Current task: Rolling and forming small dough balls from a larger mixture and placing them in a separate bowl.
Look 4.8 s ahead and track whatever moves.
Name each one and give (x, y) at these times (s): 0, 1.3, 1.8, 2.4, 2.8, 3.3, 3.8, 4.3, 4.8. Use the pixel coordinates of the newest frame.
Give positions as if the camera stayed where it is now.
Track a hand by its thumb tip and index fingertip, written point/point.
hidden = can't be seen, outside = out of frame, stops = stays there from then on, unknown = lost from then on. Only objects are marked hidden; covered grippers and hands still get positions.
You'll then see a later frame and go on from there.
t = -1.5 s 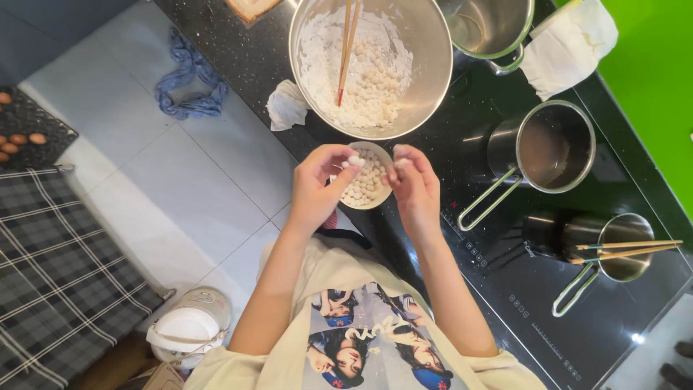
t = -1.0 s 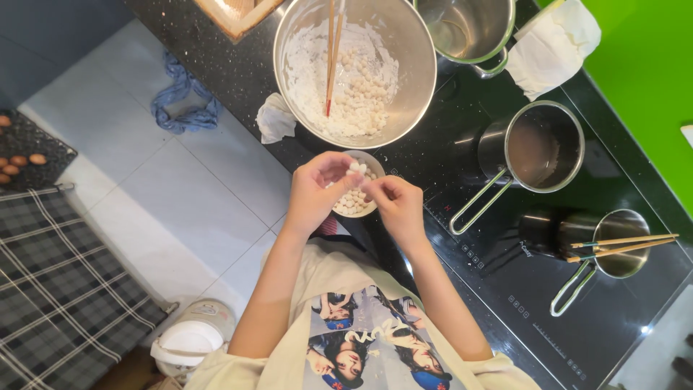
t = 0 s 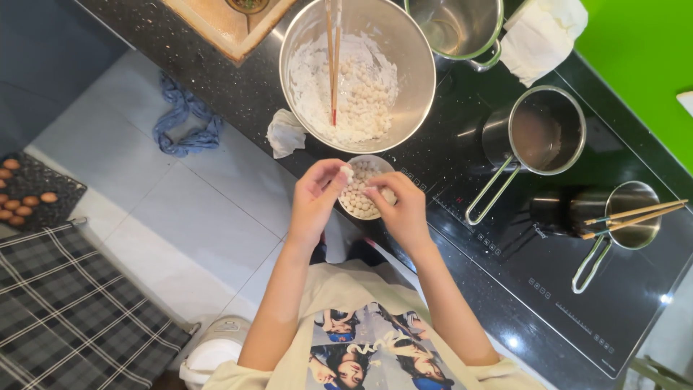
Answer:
bunch of small white dough balls: (345, 172) (353, 178) (353, 171) (368, 186) hidden hidden hidden hidden hidden
left hand: (344, 174)/(347, 167) (348, 181)/(351, 174) (353, 175)/(356, 171) (365, 183)/(368, 186) (356, 184)/(362, 180) (361, 206)/(357, 194) (368, 209)/(355, 211) (369, 210)/(363, 208) (374, 212)/(373, 204)
right hand: (370, 191)/(372, 184) (363, 195)/(360, 173) (387, 173)/(378, 168) (375, 189)/(375, 179) (377, 194)/(373, 186) (379, 179)/(381, 166) (362, 154)/(351, 127) (337, 131)/(340, 100) (340, 114)/(337, 111)

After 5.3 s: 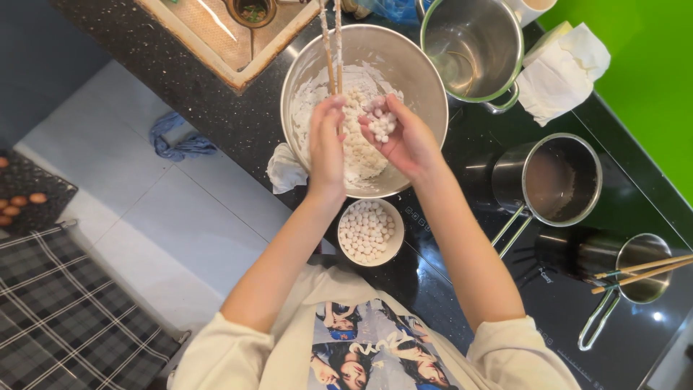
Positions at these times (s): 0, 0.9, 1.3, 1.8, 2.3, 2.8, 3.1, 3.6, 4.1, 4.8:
bunch of small white dough balls: (380, 125) hidden hidden (367, 152) hidden hidden hidden (358, 147) (360, 186) (340, 218)
left hand: (331, 113)/(340, 98) (348, 111)/(368, 106) (347, 102)/(377, 90) (358, 117)/(388, 112) (353, 117)/(373, 111) (346, 105)/(363, 94) (353, 113)/(376, 98) (347, 118)/(386, 112) (354, 160)/(386, 151) (341, 200)/(356, 178)
right hand: (395, 96)/(379, 104) (369, 118)/(353, 95) (357, 133)/(342, 108) (432, 109)/(385, 90) (366, 113)/(351, 83) (380, 105)/(355, 77) (367, 107)/(348, 81) (379, 148)/(374, 131) (375, 181)/(372, 168) (360, 224)/(355, 204)

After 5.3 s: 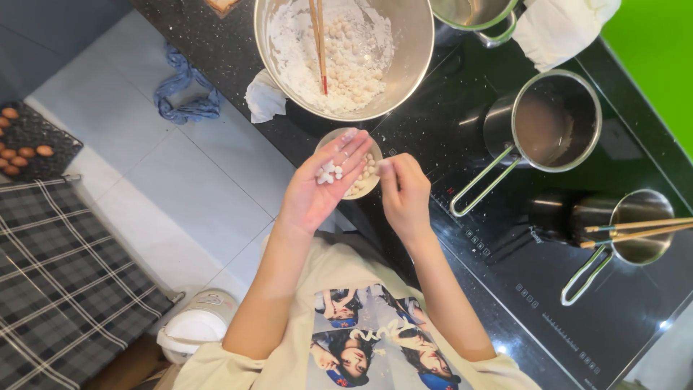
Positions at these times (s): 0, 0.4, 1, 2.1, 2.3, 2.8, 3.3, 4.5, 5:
bunch of small white dough balls: (329, 172) (327, 173) (334, 172) (334, 172) (334, 173) (321, 169) (308, 159) (328, 164) (328, 169)
left hand: (331, 147)/(352, 133) (322, 146)/(348, 134) (358, 167)/(361, 158) (335, 161)/(346, 144) (333, 156)/(347, 147) (353, 165)/(355, 156) (332, 144)/(339, 140) (328, 138)/(346, 142) (332, 150)/(345, 153)
right hand: (383, 165)/(384, 168) (348, 182)/(349, 167) (393, 174)/(394, 166) (346, 170)/(344, 155) (349, 165)/(347, 156) (362, 159)/(365, 163) (363, 169)/(366, 169) (362, 168)/(363, 154) (360, 172)/(362, 160)

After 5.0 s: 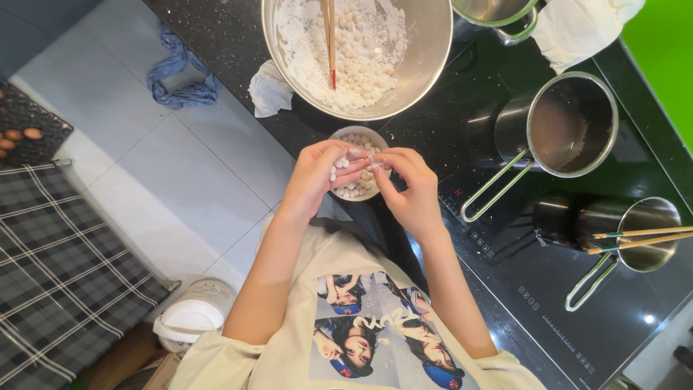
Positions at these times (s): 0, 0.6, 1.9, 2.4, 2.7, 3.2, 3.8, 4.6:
bunch of small white dough balls: (339, 166) (331, 164) hidden (327, 154) (329, 153) (340, 160) (352, 168) (378, 159)
left hand: (344, 147)/(357, 150) (361, 162)/(364, 155) (353, 141)/(358, 159) (350, 145)/(356, 146) (360, 152)/(351, 151) (347, 152)/(361, 142) (353, 149)/(369, 137) (380, 155)/(385, 150)
right hand: (373, 171)/(375, 159) (369, 166)/(377, 158) (390, 156)/(385, 159) (375, 162)/(378, 158) (371, 168)/(376, 165) (375, 168)/(378, 157) (354, 173)/(358, 149) (412, 170)/(412, 162)

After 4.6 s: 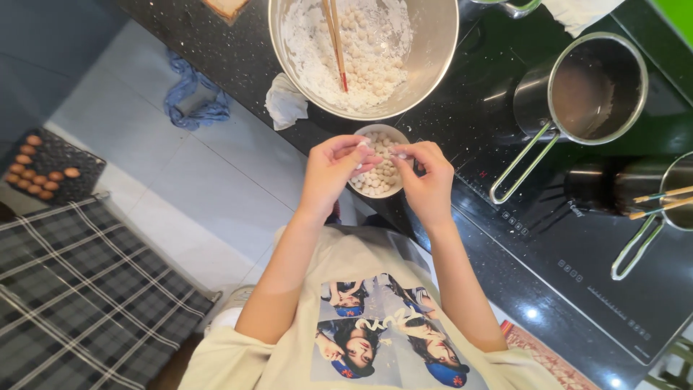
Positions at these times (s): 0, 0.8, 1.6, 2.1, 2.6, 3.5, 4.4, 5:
bunch of small white dough balls: (361, 152) (383, 144) hidden hidden hidden hidden hidden hidden
bunch of small white dough balls: hidden hidden hidden hidden hidden (386, 86) (366, 103) hidden
left hand: (362, 147)/(367, 141) (386, 143)/(389, 143) (350, 140)/(352, 126) (329, 148)/(335, 139) (331, 149)/(336, 142) (311, 111)/(315, 103) (352, 75)/(387, 78) (349, 57)/(377, 35)
right hand: (396, 158)/(395, 149) (398, 150)/(396, 135) (390, 100)/(395, 95) (359, 120)/(347, 103) (363, 56)/(360, 42) (378, 66)/(380, 80) (391, 54)/(379, 26) (380, 69)/(380, 39)

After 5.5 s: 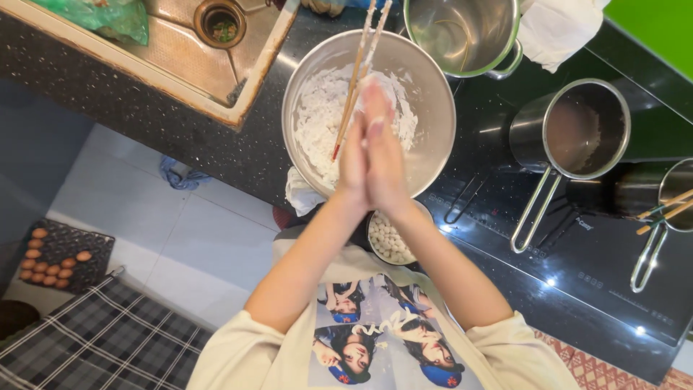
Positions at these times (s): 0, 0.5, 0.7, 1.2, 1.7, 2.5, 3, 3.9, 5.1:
bunch of small white dough balls: hidden (369, 151) (368, 152) (370, 156) (359, 163) (361, 177) (336, 174) (348, 179) (336, 179)
left hand: (356, 118)/(380, 104) (349, 120)/(390, 109) (343, 118)/(389, 104) (348, 126)/(387, 120) (358, 136)/(384, 126) (367, 163)/(379, 159) (342, 160)/(351, 161) (342, 167)/(354, 158) (351, 167)/(356, 167)
right hand: (380, 122)/(371, 82) (387, 137)/(389, 107) (364, 173)/(368, 137) (380, 130)/(382, 123) (374, 164)/(371, 153) (383, 159)/(384, 158) (392, 141)/(399, 152) (374, 165)/(371, 152) (375, 172)/(375, 160)

